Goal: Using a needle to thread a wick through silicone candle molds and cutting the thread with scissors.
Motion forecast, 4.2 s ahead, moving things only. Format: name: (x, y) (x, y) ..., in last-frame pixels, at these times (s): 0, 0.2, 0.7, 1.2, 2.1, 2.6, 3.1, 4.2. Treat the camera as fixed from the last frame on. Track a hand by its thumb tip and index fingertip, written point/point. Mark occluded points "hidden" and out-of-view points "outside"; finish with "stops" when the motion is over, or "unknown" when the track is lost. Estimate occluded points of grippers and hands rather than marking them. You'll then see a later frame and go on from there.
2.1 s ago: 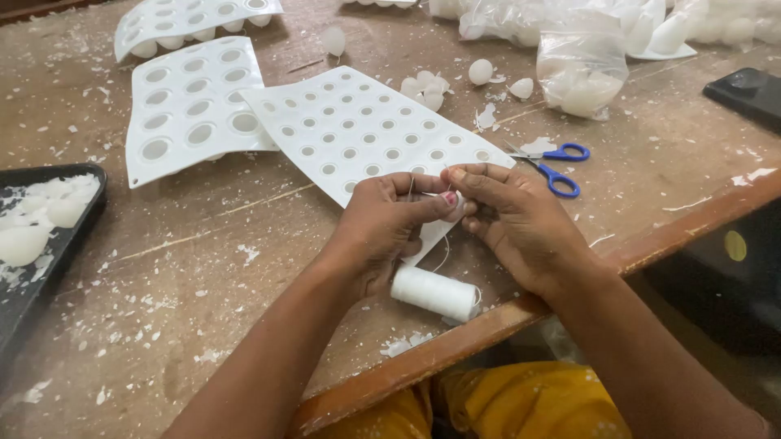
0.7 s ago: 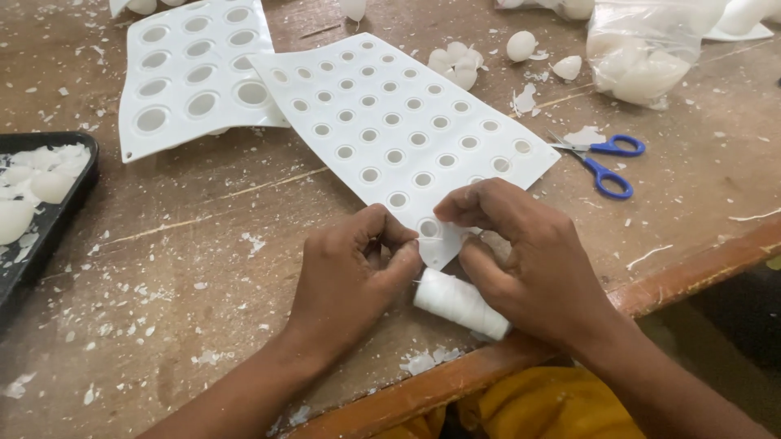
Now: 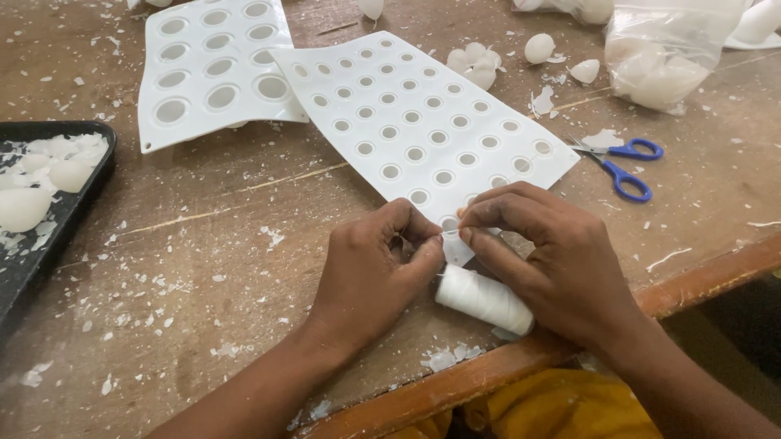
white silicone mold with small holes: (419, 126) (419, 126) (419, 126) (419, 126) (419, 126) (419, 126) (419, 126) (365, 149)
white wick thread: (449, 233) (451, 235) (456, 236) (460, 236) (461, 219) (452, 216) (456, 222) hidden
left hand: (437, 245)/(430, 241) (437, 246)/(431, 245) (443, 250)/(437, 249) (445, 253)/(439, 247) (456, 226)/(451, 216) (449, 217)/(450, 217) (447, 220)/(452, 215) (305, 181)/(298, 166)
right hand: (473, 235)/(472, 222) (474, 233)/(467, 224) (474, 223)/(472, 222) (473, 221)/(480, 230) (493, 192)/(477, 185) (461, 220)/(444, 233) (470, 220)/(472, 226) (403, 188)/(406, 183)

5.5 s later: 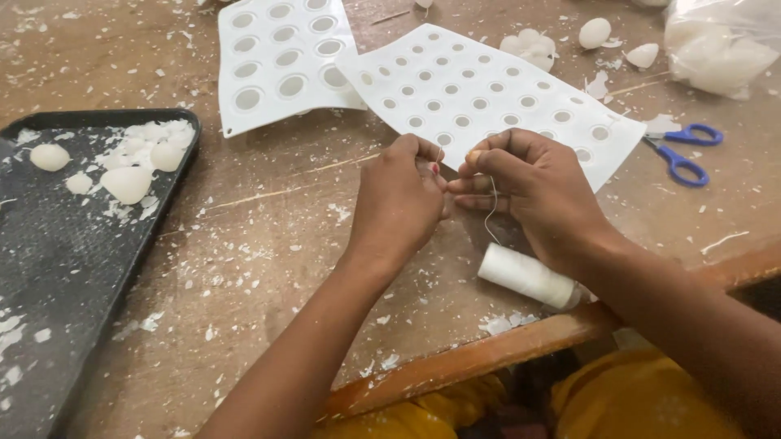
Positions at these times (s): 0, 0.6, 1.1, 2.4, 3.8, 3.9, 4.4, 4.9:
white wick thread: (493, 201) (479, 202) (481, 204) (479, 201) (472, 200) stops
left hand: (431, 168)/(439, 162) (441, 166)/(445, 177) stops
right hand: (477, 154)/(471, 163) (461, 152)/(455, 160) (461, 157)/(455, 165) (457, 156)/(454, 167) (458, 160)/(446, 166) stops

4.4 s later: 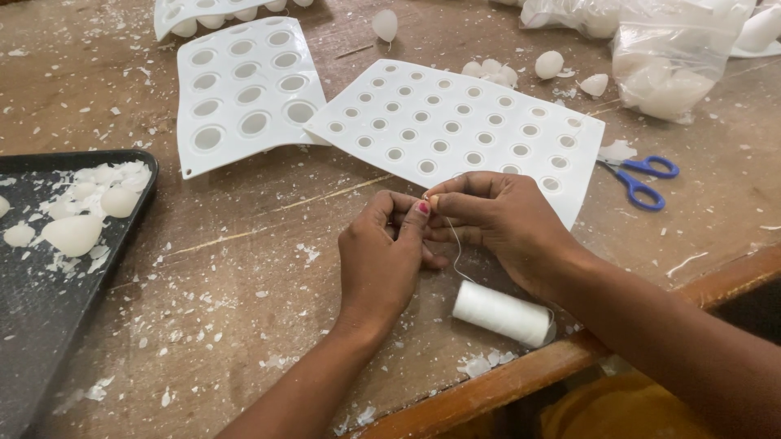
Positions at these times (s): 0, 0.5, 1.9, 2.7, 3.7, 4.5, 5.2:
metal needle: (425, 198) (425, 199) (432, 202) (427, 207) hidden (368, 203) (392, 207)
white wick thread: (458, 240) (455, 240) (455, 237) (485, 263) (466, 252) stops
left hand: (424, 205)/(429, 217) (424, 206)/(427, 218) (421, 209)/(422, 210) (422, 212)/(418, 220) (463, 236)/(460, 237) (393, 213)/(390, 194) (431, 209)/(428, 217)
right hand: (440, 197)/(431, 206) (440, 198)/(430, 205) (441, 190)/(432, 182) (502, 171)/(499, 172) (509, 175)/(511, 167) (451, 214)/(446, 221) (449, 222)/(445, 227)

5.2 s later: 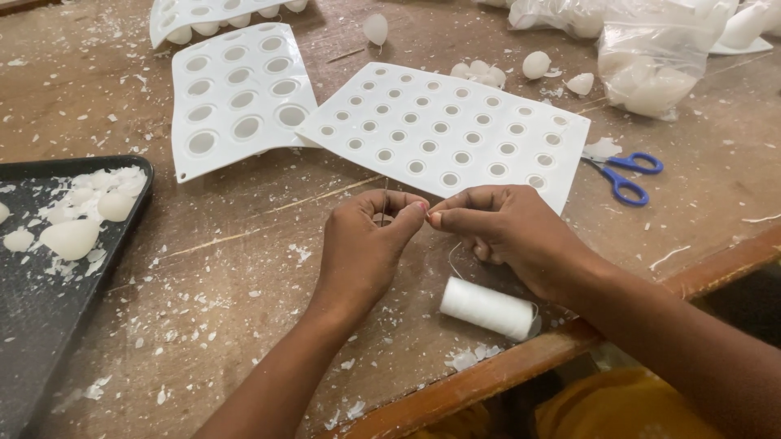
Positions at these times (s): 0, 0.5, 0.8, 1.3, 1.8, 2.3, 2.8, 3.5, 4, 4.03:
metal needle: (384, 205) (397, 197) (402, 194) (396, 198) (402, 209) (417, 199) (434, 224) (439, 213) stops
white wick thread: (453, 246) (465, 241) (474, 248) (465, 240) (474, 249) (484, 242) stops
left hand: (423, 206)/(420, 214) (414, 202)/(407, 178) (418, 200)/(427, 199) (431, 212)/(427, 202) (432, 213)/(429, 210) (420, 210)/(439, 191) (430, 216)/(441, 213) stops
right hand: (441, 219)/(437, 224) (451, 205)/(446, 211) (448, 209)/(444, 217) (454, 200)/(445, 220) (455, 205)/(442, 215) (457, 195)/(454, 185) (453, 204)/(453, 196) stops

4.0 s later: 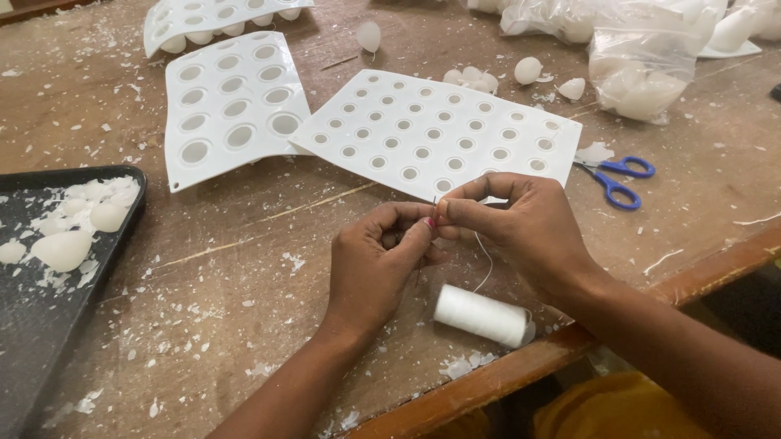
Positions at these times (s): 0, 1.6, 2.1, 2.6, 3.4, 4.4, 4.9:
metal needle: (433, 217) (436, 217) (437, 217) (436, 217) (437, 218) (422, 238) (431, 217)
right hand: (450, 207)/(447, 205) (449, 209)/(446, 208) (450, 212)/(447, 206) (450, 210)/(446, 204) (451, 211)/(446, 204) (457, 206)/(449, 211) (451, 205)/(441, 220)

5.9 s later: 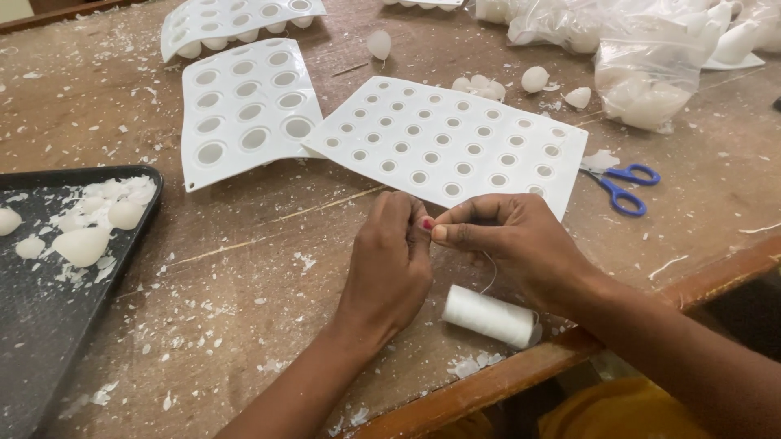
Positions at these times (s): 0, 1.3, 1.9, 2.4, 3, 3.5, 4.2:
metal needle: hidden (406, 213) (433, 212) (440, 221) stops
left hand: (424, 216)/(420, 229) (435, 217)/(428, 248) (434, 225)/(437, 210) (441, 225)/(440, 217) stops
right hand: (445, 231)/(434, 231) (454, 234)/(446, 227) (461, 208)/(449, 202) stops

